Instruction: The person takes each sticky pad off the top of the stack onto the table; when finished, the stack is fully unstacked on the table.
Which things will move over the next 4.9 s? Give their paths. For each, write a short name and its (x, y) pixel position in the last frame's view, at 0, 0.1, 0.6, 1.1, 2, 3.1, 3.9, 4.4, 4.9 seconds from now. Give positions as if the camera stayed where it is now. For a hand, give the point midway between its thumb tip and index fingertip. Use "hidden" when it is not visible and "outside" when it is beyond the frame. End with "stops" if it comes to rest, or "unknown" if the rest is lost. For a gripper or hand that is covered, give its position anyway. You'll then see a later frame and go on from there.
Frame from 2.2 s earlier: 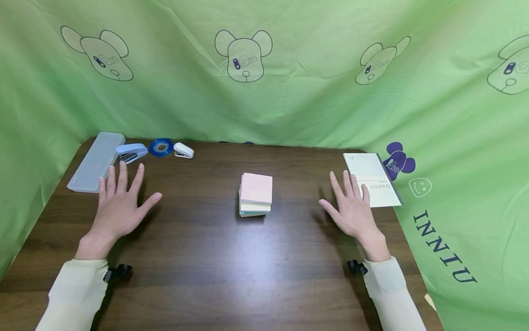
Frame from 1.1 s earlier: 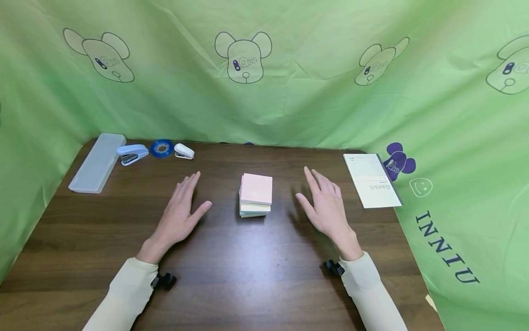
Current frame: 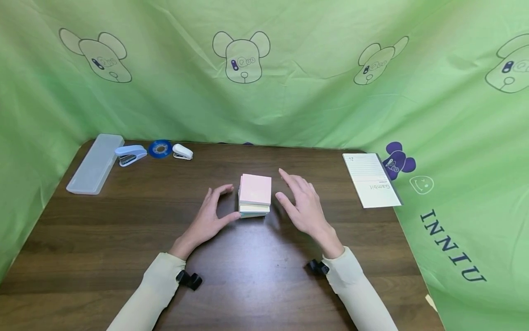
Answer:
pink sticky note pad: (256, 188) (256, 188) (256, 188) (256, 188) (257, 189) (258, 190) (263, 187) (271, 177) (279, 168)
right hand: (281, 182) (280, 181) (271, 184) (268, 187) (267, 192) (268, 194) (272, 191) (281, 181) (291, 173)

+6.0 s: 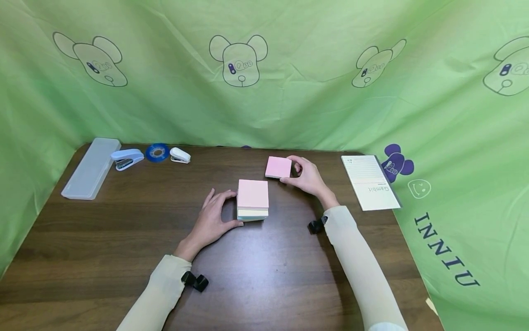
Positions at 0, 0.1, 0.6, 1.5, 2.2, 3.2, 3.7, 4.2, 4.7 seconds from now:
right hand: (288, 169) (288, 169) (289, 164) (286, 163) (287, 162) (291, 164) (289, 165) (280, 175) (270, 190)

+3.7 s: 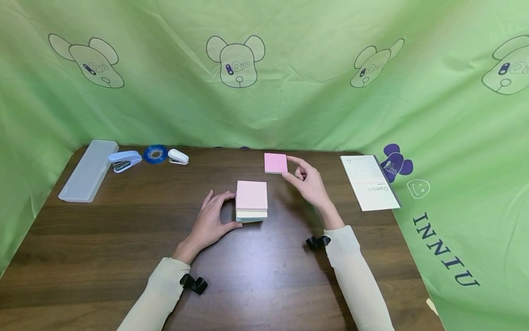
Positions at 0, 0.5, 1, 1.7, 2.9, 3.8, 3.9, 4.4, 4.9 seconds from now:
pink sticky note pad: (252, 195) (252, 195) (252, 195) (252, 195) (258, 198) (260, 197) (262, 196) (272, 188) (286, 181)
right hand: (288, 166) (279, 176) (269, 191) (263, 196) (268, 201) (270, 202) (272, 201) (282, 193) (296, 186)

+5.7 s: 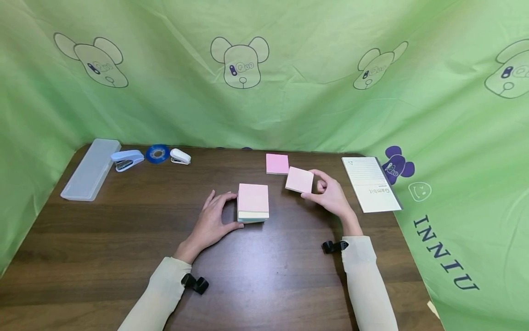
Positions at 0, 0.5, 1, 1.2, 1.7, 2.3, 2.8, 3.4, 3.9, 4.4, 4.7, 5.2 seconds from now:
pink sticky note pad: (300, 180) (303, 181) (303, 182) (303, 181) (303, 175) (302, 169) stops
right hand: (309, 185) (312, 185) (313, 184) (313, 182) (312, 179) (312, 172) (312, 169) (311, 169) (311, 169) (304, 170) (297, 174) (284, 182)

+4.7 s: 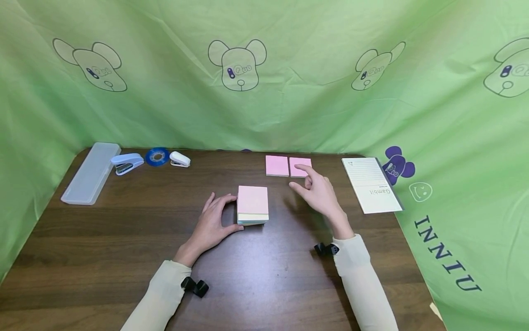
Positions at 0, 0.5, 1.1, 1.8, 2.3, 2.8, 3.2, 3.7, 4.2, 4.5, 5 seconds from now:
pink sticky note pad: (253, 200) (253, 200) (253, 200) (255, 200) (260, 203) (261, 204) (262, 204) (265, 205) (273, 201) (281, 197) (298, 192)
right hand: (296, 175) (283, 184) (268, 199) (265, 204) (271, 206) (271, 207) (272, 208) (274, 209) (282, 206) (290, 203) (308, 196)

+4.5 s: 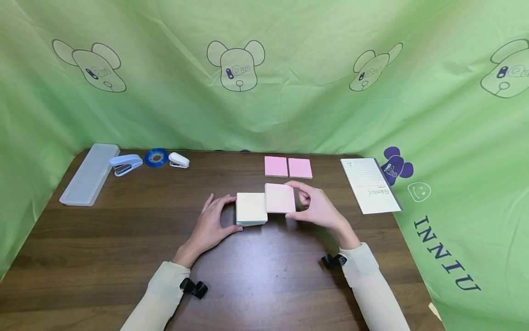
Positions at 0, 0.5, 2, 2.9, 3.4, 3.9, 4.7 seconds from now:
pink sticky note pad: (280, 198) (297, 193) (326, 187) (327, 177) (324, 171) stops
right hand: (289, 203) (307, 197) (336, 189) (336, 182) (335, 175) stops

